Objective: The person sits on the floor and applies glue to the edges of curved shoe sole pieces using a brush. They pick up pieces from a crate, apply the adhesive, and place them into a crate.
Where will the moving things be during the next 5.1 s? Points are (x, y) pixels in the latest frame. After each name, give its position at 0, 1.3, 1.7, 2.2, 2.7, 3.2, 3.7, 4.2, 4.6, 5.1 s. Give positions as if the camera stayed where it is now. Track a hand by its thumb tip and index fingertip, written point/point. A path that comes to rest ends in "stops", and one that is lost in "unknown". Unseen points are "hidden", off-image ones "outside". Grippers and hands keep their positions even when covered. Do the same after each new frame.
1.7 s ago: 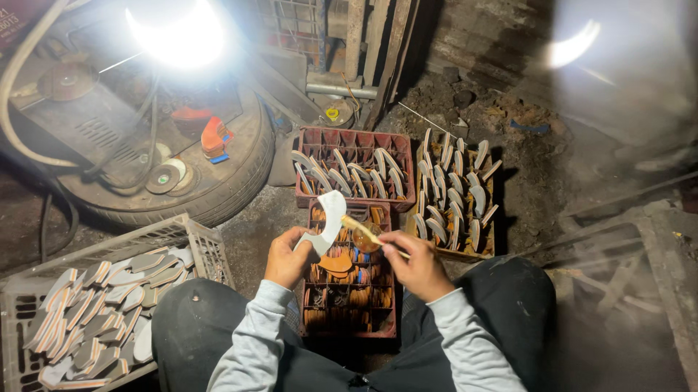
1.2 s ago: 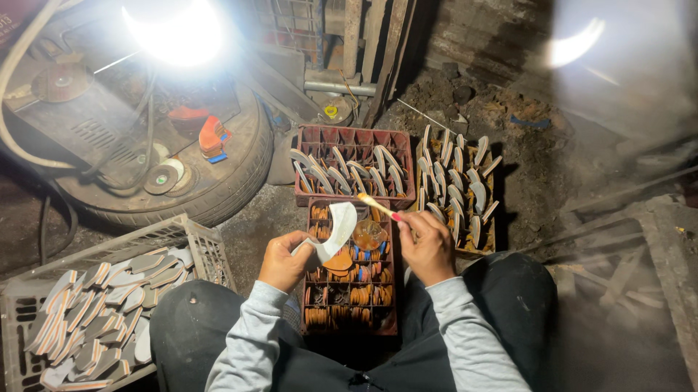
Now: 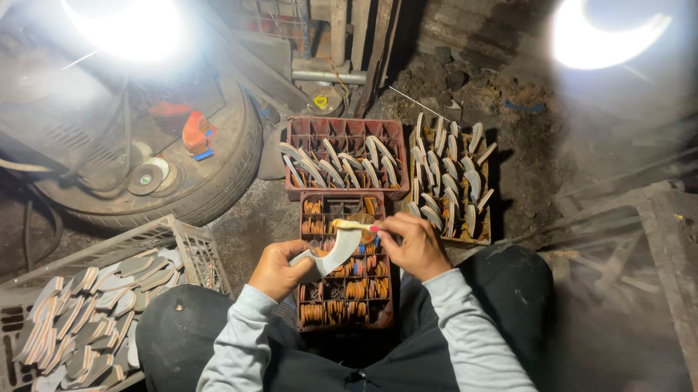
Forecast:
toothbrush with red grip used as glue brush: (365, 226) (371, 233) (379, 232) (356, 240) (360, 240) (360, 235) (376, 217) (353, 245) (356, 233) (347, 239)
curved light gray sole piece: (338, 252) (321, 229) (320, 228) (325, 228) (332, 239) (331, 240) (330, 233) (322, 226) stops
left hand: (308, 259)/(314, 259) (297, 236)/(298, 241) (294, 235)/(295, 240) (300, 234)/(306, 238) (306, 244)/(310, 249) (304, 244)/(307, 248) (302, 240)/(308, 245) (297, 234)/(304, 237) stops
right hand: (381, 234)/(377, 231) (388, 240)/(379, 233) (394, 234)/(389, 235) (377, 244)/(369, 236) (384, 239)/(377, 233) (381, 239)/(374, 234) (389, 225)/(385, 218) (372, 249)/(367, 242) (375, 237)/(369, 231) (367, 245)/(361, 238)

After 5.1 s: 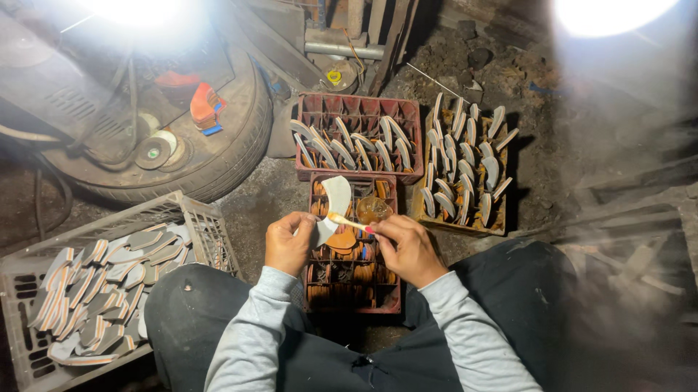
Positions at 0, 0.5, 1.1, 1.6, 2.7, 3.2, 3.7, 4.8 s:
toothbrush with red grip used as glue brush: (359, 225) (389, 216) (381, 218) (401, 200) (371, 224) (372, 234) (378, 229) (365, 230)
curved light gray sole piece: (336, 207) (318, 199) (323, 200) (327, 207) (343, 211) (345, 213) (343, 212) (338, 209)
left hand: (310, 217)/(318, 221) (290, 205)/(302, 213) (293, 207)/(304, 213) (299, 210)/(303, 216) (314, 215)/(322, 222) (317, 214)/(322, 227) (314, 214)/(320, 222) (312, 215)/(320, 220)
right hand: (379, 232)/(373, 224) (402, 226)/(397, 221) (398, 224)/(386, 210) (415, 209)/(411, 208) (390, 235)/(385, 228) (391, 238)/(387, 232) (394, 235)/(390, 229) (383, 242)/(378, 236)

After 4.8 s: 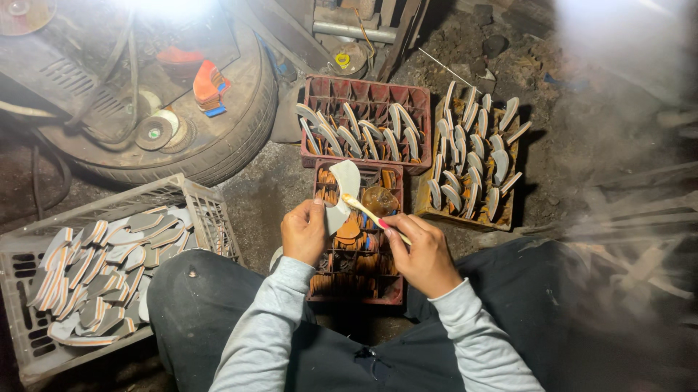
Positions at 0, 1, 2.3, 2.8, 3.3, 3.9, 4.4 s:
toothbrush with red grip used as glue brush: (373, 217) (382, 208) (434, 169) (368, 213) (357, 204) (352, 207) (368, 180)
curved light gray sole piece: (345, 195) (359, 207) (360, 210) (358, 196) (350, 184) (335, 178) (321, 54)
left hand: (318, 200)/(326, 206) (330, 211)/(336, 214) (324, 214)/(336, 220) (339, 228)/(342, 214) (337, 230)/(328, 216) (326, 217)/(319, 209) (316, 94)/(309, 75)
right hand: (390, 230)/(386, 223) (395, 218)/(393, 211) (443, 185)/(436, 181) (358, 233)/(366, 233) (358, 216)/(362, 216) (341, 217)/(345, 207) (359, 191)/(358, 186)

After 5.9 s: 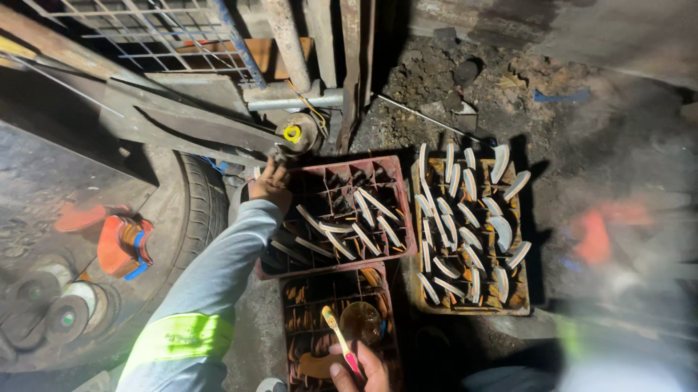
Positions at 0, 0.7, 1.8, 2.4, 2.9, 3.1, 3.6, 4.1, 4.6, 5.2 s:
toothbrush with red grip used as glue brush: (342, 343) (364, 329) (382, 342) (384, 340) (387, 343) (388, 349) (413, 339) (395, 375) outside outside
curved light gray sole piece: (258, 174) hidden (242, 250) stops
curved orange sole piece: (318, 365) (318, 365) hidden (326, 389) (324, 369) (330, 359) (310, 378) outside outside outside
left hand: (285, 192)/(285, 184) (286, 201)/(284, 190) (325, 370)/(331, 354) outside/(317, 377) (333, 383)/(316, 348) (337, 375)/(319, 342) outside/(305, 355) outside/(297, 365) outside outside
right hand: (334, 366)/(334, 353) (353, 353)/(353, 337) (403, 359)/(394, 344) (400, 354)/(394, 338) (401, 354)/(398, 343) (401, 360)/(400, 349) (424, 357)/(427, 357) (414, 384)/(415, 382) outside outside

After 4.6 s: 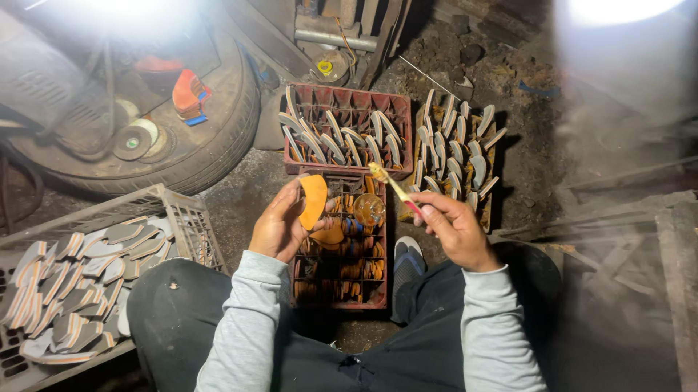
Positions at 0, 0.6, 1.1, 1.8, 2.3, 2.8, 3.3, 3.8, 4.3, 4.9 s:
toothbrush with red grip used as glue brush: (400, 194) (350, 222) (361, 213) (358, 226) (367, 201) (363, 211) (355, 225) (375, 200) (370, 199) (389, 188)
curved orange sole piece: (313, 200) (318, 215) (328, 221) (333, 222) (335, 225) (327, 218) (326, 211) (332, 213) (334, 215) (321, 202)
left hand: (294, 192)/(310, 174) (306, 215)/(313, 188) (311, 230)/(329, 196) (310, 244)/(337, 204) (313, 242)/(338, 210) (307, 237)/(328, 201) (308, 235)/(324, 196) (312, 238)/(331, 199) (315, 236)/(331, 199) (316, 230)/(314, 185)
right hand: (423, 211)/(409, 198) (373, 227)/(365, 218) (382, 221)/(375, 212) (381, 225)/(372, 217) (386, 214)/(381, 205) (379, 223)/(372, 215) (380, 224)/(371, 217) (393, 213)/(386, 205) (388, 209)/(382, 201) (377, 216)/(370, 209)

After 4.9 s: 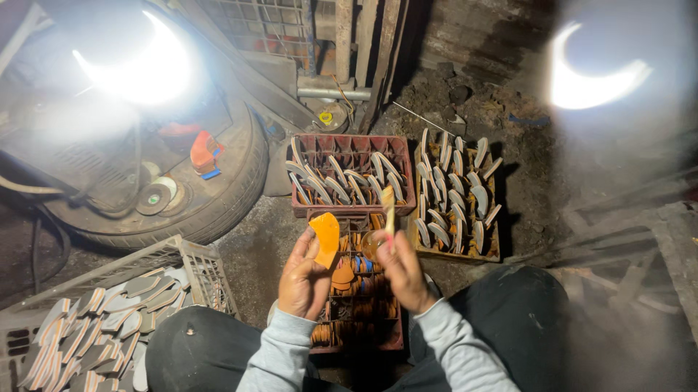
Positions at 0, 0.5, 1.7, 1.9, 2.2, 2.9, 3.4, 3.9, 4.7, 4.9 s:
toothbrush with red grip used as glue brush: (390, 220) (377, 235) (364, 240) (381, 224) (374, 235) (378, 241) (394, 232) (409, 190) (444, 148) (430, 155)
curved orange sole piece: (326, 238) (351, 248) (340, 246) (344, 250) (345, 256) (343, 252) (340, 254) (340, 255) (299, 153) (302, 141)
left hand: (322, 266)/(319, 223) (325, 265)/(339, 229) (324, 250)/(338, 231) (328, 254)/(342, 235) (329, 255)/(344, 238) (324, 254)/(342, 240) (322, 254)/(339, 240) (325, 255)/(334, 240) (292, 159)/(296, 150) (303, 151)/(301, 141)
right hand: (381, 248)/(374, 242) (368, 267)/(371, 269) (383, 247)/(378, 240) (392, 239)/(389, 232) (387, 241)/(385, 237) (393, 246)/(389, 240) (397, 243)/(394, 237) (424, 203)/(416, 200) (452, 169)/(443, 158) (447, 175)/(439, 168)

